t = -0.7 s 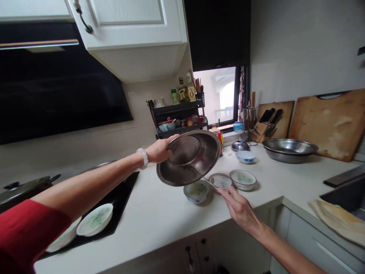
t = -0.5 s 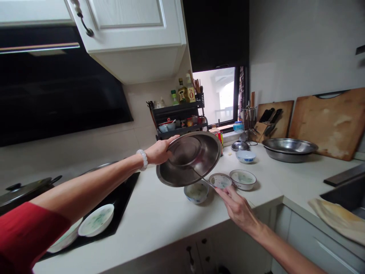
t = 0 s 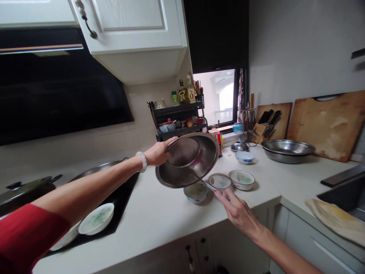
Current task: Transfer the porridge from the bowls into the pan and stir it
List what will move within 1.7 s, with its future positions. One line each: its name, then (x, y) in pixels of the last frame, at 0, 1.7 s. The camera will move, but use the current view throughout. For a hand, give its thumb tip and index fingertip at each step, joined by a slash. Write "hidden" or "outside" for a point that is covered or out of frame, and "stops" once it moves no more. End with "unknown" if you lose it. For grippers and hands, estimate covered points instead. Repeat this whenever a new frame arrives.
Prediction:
steel ladle with black handle: (204, 183) (217, 184)
right hand: (230, 202)/(215, 192) (233, 200)/(232, 193)

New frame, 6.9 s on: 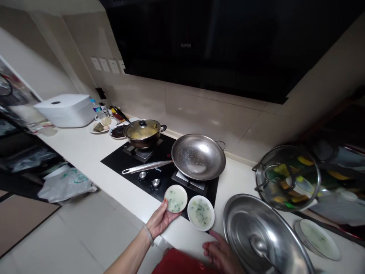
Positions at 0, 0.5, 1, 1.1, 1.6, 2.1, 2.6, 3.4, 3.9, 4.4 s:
small white bowl: (176, 199) (175, 198) (170, 199) (169, 200) (168, 204) (170, 190) (182, 152) (184, 148) (189, 144) (204, 149)
white bowl: (201, 213) (201, 212) (202, 215) (202, 216) (205, 220) (219, 196) (213, 159) (205, 151) (223, 151) (229, 156)
left hand: (169, 199)/(171, 197) (169, 199)/(170, 196) (163, 200)/(166, 198) (162, 201)/(165, 199) (161, 204)/(161, 200) (160, 188)/(165, 184) (176, 147)/(178, 149) (181, 142)/(181, 146) (193, 146)/(188, 141) (198, 159)/(208, 145)
right hand: (208, 240)/(207, 231) (204, 225)/(205, 213) (206, 229)/(208, 212) (206, 230)/(207, 213) (212, 236)/(213, 216) (229, 210)/(227, 199) (219, 167)/(220, 162) (210, 162)/(205, 147) (227, 154)/(234, 149) (233, 160)/(239, 153)

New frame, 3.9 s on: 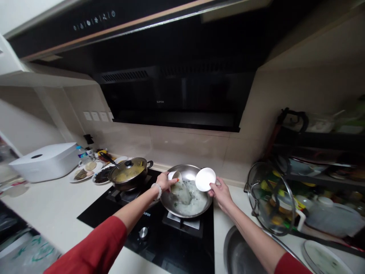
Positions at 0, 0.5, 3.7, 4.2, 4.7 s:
small white bowl: (175, 178) (188, 180) outside stops
white bowl: (205, 180) (210, 183) outside stops
left hand: (178, 180)/(173, 175) (185, 193)/(192, 176) unknown
right hand: (209, 183)/(216, 175) (215, 188)/(221, 179) unknown

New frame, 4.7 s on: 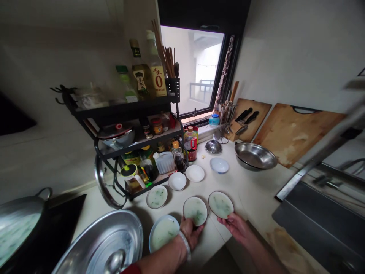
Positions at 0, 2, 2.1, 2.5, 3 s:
brown-rimmed bowl: (195, 212) outside outside outside outside
brown-rimmed bowl: (221, 205) outside outside outside outside
left hand: (196, 220)/(189, 209) outside outside outside outside
right hand: (225, 217)/(228, 215) outside outside outside outside

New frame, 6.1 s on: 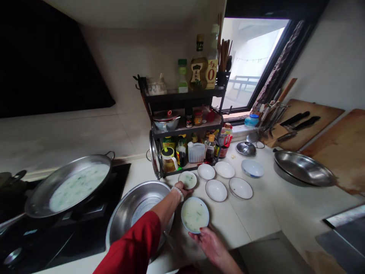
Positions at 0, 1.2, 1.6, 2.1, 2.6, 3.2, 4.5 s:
small thin-rimmed white bowl: hidden (152, 196) (84, 194) (51, 192) (49, 184) (47, 176) (47, 185)
blue-patterned bowl: (195, 215) (183, 227) (95, 210) (59, 185) (68, 178) (46, 174) (72, 175)
right hand: (200, 229)/(199, 226) (201, 234)/(199, 227) (125, 210)/(124, 205) (82, 184)/(83, 180) (79, 174)/(86, 170) (62, 182)/(60, 162) (86, 173)/(91, 169)

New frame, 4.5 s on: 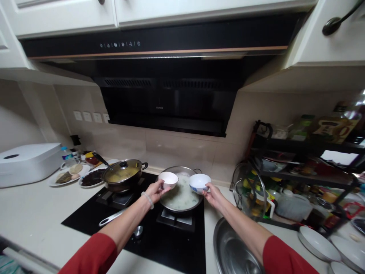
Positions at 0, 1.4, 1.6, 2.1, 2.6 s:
small thin-rimmed white bowl: (168, 180) (212, 228) (228, 244) (242, 261) (289, 268)
blue-patterned bowl: (200, 183) (305, 255) (299, 250) (290, 237) (289, 233)
left hand: (165, 180)/(164, 178) (202, 239)/(200, 236) (221, 256)/(217, 253) outside/(233, 264) outside/(275, 267)
right hand: (205, 184)/(205, 182) (314, 271)/(321, 265) (306, 267)/(312, 262) (296, 248)/(301, 249) outside

